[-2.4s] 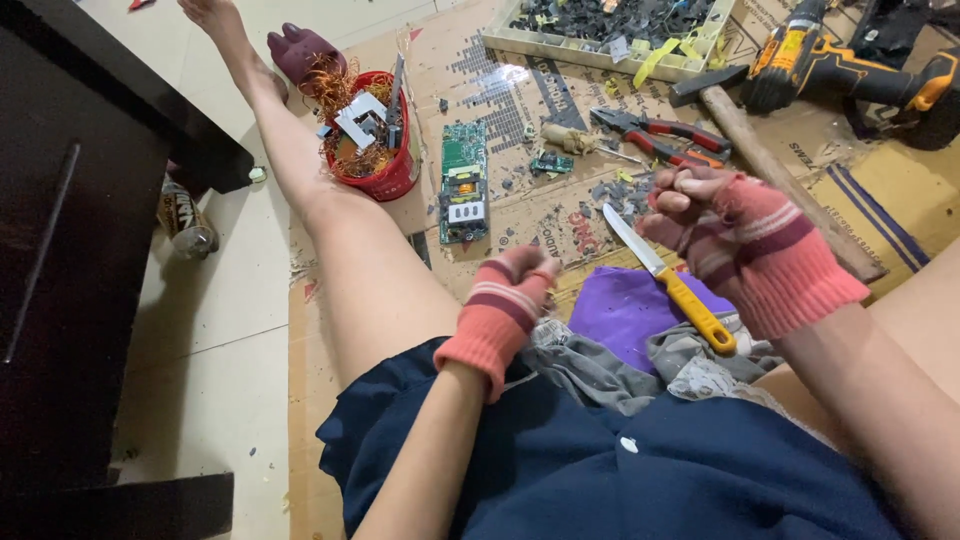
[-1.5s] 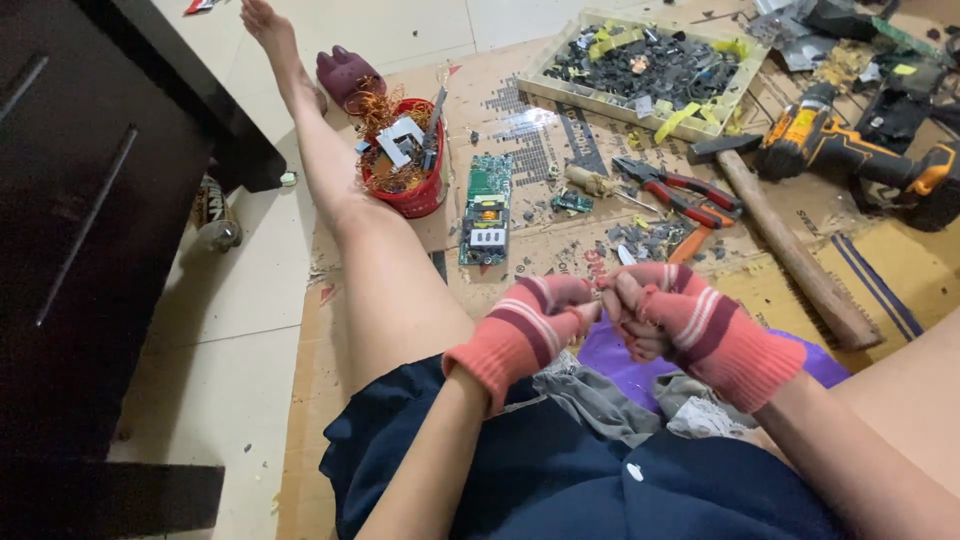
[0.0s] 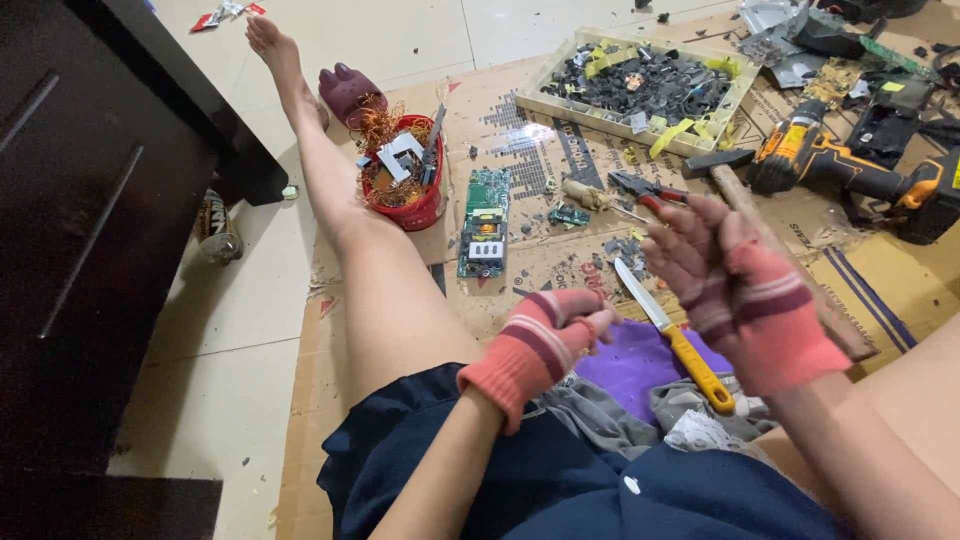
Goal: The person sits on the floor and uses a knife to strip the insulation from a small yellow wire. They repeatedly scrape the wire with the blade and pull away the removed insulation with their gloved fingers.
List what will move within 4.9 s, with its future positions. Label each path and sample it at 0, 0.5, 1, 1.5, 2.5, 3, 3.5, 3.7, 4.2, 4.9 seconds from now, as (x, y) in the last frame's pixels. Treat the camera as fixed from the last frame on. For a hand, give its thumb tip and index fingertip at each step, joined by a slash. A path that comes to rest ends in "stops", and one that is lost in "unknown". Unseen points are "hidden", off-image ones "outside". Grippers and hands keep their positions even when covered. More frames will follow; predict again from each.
small yellow and black wire coil bobbin: hidden (580, 313) (542, 309) hidden hidden hidden (570, 317) (569, 318) hidden hidden
thin copper wire bundle: hidden hidden hidden hidden hidden hidden (647, 284) (658, 283) (707, 261) (678, 279)
left hand: (608, 321)/(615, 340) (572, 310)/(579, 307) (552, 294)/(547, 312) (522, 278)/(522, 275) (600, 350)/(603, 352) (613, 328)/(622, 340) (568, 307)/(568, 320) (571, 316)/(566, 326) (549, 333)/(557, 336) (576, 319)/(572, 316)
right hand: (715, 235)/(699, 196) (595, 323)/(600, 327) (644, 291)/(642, 283) (674, 275)/(669, 275) (768, 195)/(774, 227) (620, 269)/(607, 255) (643, 289)/(633, 287) (674, 269)/(664, 267) (733, 225)/(709, 163) (618, 310)/(595, 272)

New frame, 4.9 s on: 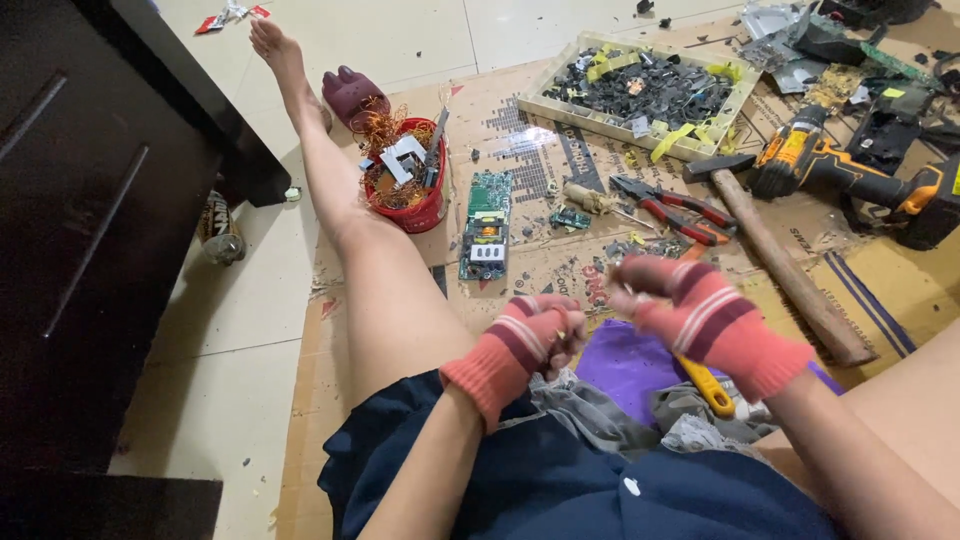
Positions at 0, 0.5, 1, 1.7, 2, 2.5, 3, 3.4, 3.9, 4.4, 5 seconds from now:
small yellow and black wire coil bobbin: hidden (556, 295) (530, 297) (549, 299) (550, 298) (552, 307) (528, 303) (521, 307) (571, 307) stops
thin copper wire bundle: (683, 280) (664, 291) (659, 301) (680, 274) (687, 275) (713, 274) hidden hidden hidden hidden hidden
left hand: (580, 319)/(576, 316) (552, 289)/(551, 294) (521, 280)/(543, 279) (546, 305)/(546, 283) (543, 305)/(541, 286) (539, 311)/(550, 293) (522, 308)/(525, 293) (513, 310)/(521, 295) (562, 306)/(574, 289) (486, 304)/(494, 286) (568, 307)/(577, 296)
right hand: (623, 310)/(600, 272) (659, 267)/(659, 273) (663, 303)/(646, 298) (694, 249)/(706, 277) (707, 241)/(711, 268) (731, 236)/(740, 271) (819, 208)/(817, 245) (947, 185)/(935, 225) (581, 323)/(572, 323) (734, 274)/(765, 250) (682, 247)/(659, 201)

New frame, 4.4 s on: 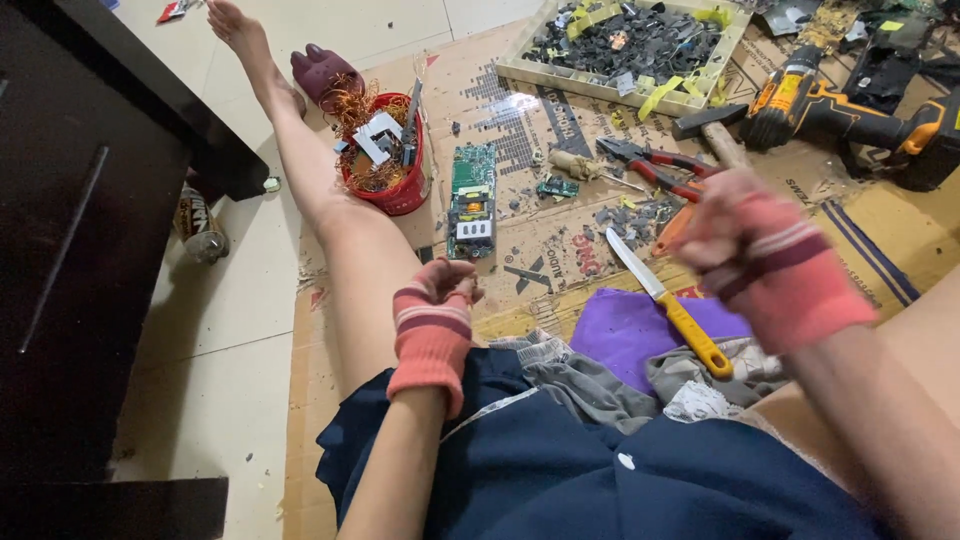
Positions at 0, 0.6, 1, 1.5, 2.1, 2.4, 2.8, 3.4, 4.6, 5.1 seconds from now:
small yellow and black wire coil bobbin: (549, 283) (547, 280) (546, 278) (550, 270) (555, 273) (543, 274) (523, 265) hidden (595, 283) (595, 282)
thin copper wire bundle: hidden hidden hidden (607, 309) (607, 313) (636, 286) (667, 262) (798, 188) (651, 318) (656, 319)
left hand: (467, 287)/(473, 268) (547, 285)/(556, 272) (542, 277)/(540, 265) (539, 268)/(540, 257) (551, 272)/(552, 257) (539, 273)/(544, 256) (517, 270)/(526, 252) (416, 277)/(429, 263) (589, 304)/(585, 262) (602, 288)/(578, 271)
right hand: (715, 238)/(745, 210) (657, 213)/(634, 165) (572, 283)/(570, 288) (599, 277)/(599, 291) (597, 279)/(598, 286) (633, 247)/(624, 245) (667, 214)/(663, 231) (811, 142)/(816, 157) (597, 250)/(640, 287) (599, 242)/(645, 281)

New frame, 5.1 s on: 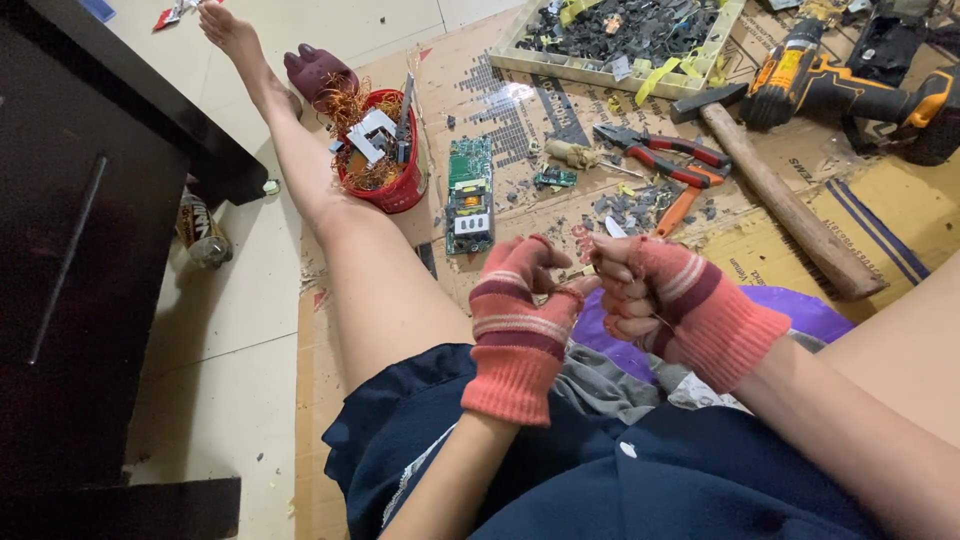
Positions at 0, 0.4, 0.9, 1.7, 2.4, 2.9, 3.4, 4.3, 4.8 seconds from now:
small yellow and black wire coil bobbin: (588, 273) (588, 272) (588, 274) (442, 271) (533, 275) (543, 279) (504, 278) (455, 280) (505, 273)
left hand: (596, 278)/(571, 263) (597, 277)/(576, 268) (601, 284)/(589, 276) (446, 280)/(441, 273) (533, 264)/(523, 267) (545, 287)/(535, 293) (510, 282)/(500, 278) (460, 290)/(456, 277) (506, 282)/(500, 285)
right hand: (591, 232)/(638, 269) (595, 232)/(642, 269) (602, 234)/(647, 272) (940, 141)/(918, 146) (556, 260)/(586, 314) (565, 269)/(556, 257) (617, 254)/(606, 279) (822, 88)/(804, 135) (549, 294)/(555, 349)

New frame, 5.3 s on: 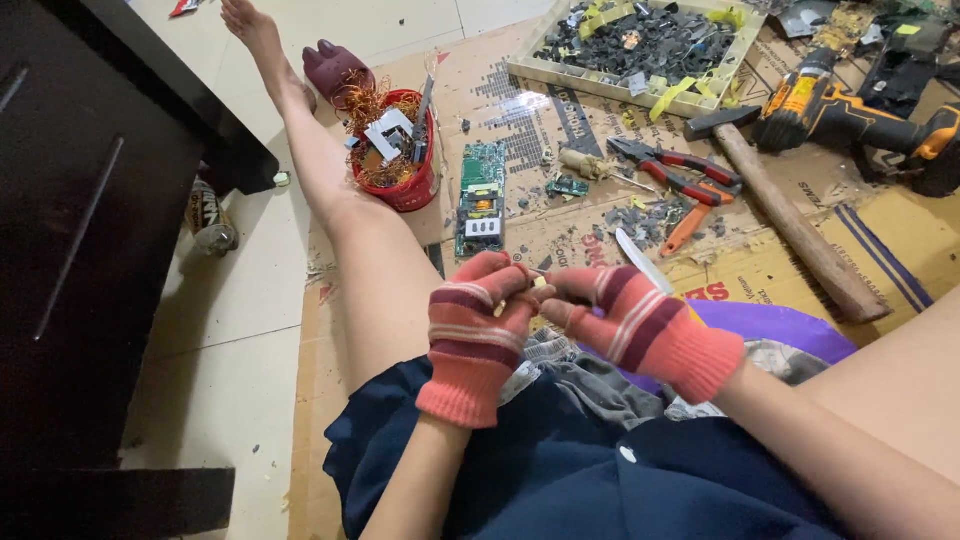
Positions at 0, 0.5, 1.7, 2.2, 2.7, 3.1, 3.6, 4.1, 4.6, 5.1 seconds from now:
small yellow and black wire coil bobbin: (538, 282) (499, 272) hidden (592, 272) hidden hidden hidden (560, 266) (590, 268) (589, 265)
thin copper wire bundle: hidden (689, 263) (774, 197) (630, 279) (702, 301) (701, 300) (795, 259) (690, 275) (650, 318) (645, 306)
left hand: (541, 288)/(534, 279) (512, 282)/(501, 276) (632, 282)/(641, 282) (589, 252)/(597, 257) (599, 258)/(602, 263) (558, 244)/(568, 250) (470, 258)/(483, 254) (558, 271)/(574, 249) (588, 275)/(595, 251) (588, 276)/(595, 247)
right hand: (661, 183)/(642, 192) (685, 190)/(700, 232) (832, 96)/(820, 113) (590, 289)/(621, 314) (670, 230)/(727, 269) (677, 215)/(714, 257) (809, 162)/(741, 162) (681, 200)/(695, 249) (610, 264)/(604, 298) (613, 260)/(614, 287)

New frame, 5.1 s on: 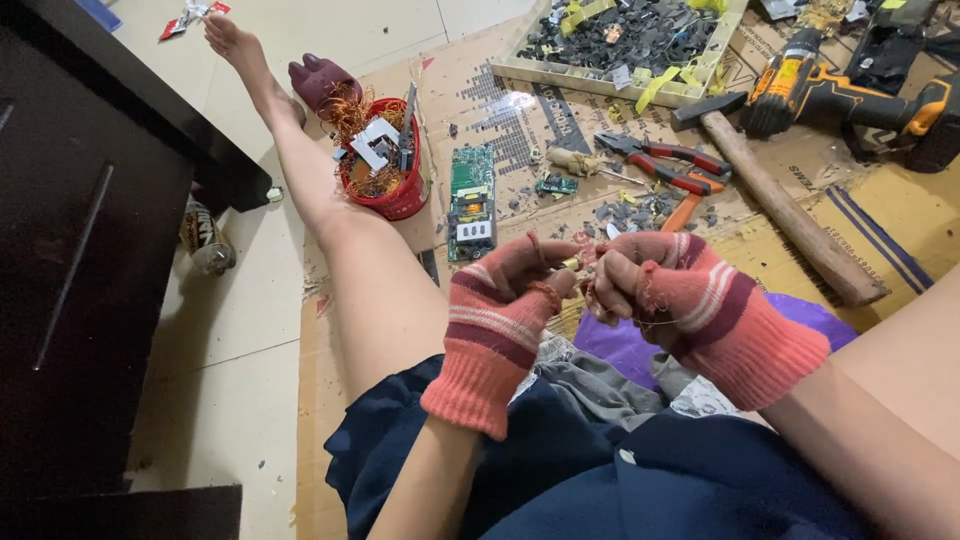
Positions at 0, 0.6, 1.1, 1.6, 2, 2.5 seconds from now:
small yellow and black wire coil bobbin: (571, 264) (579, 274) (580, 285) (554, 285) (538, 285) hidden
thin copper wire bundle: (630, 303) (616, 281) (611, 277) hidden hidden hidden
left hand: (571, 276)/(577, 246) (575, 284)/(574, 272) (573, 297)/(576, 289) (539, 280)/(540, 279) (541, 290)/(536, 286) (659, 111)/(651, 121)
right hand: (595, 258)/(599, 285) (587, 251)/(586, 281) (612, 238)/(621, 255) (596, 248)/(576, 237) (638, 242)/(627, 236) (667, 261)/(665, 271)

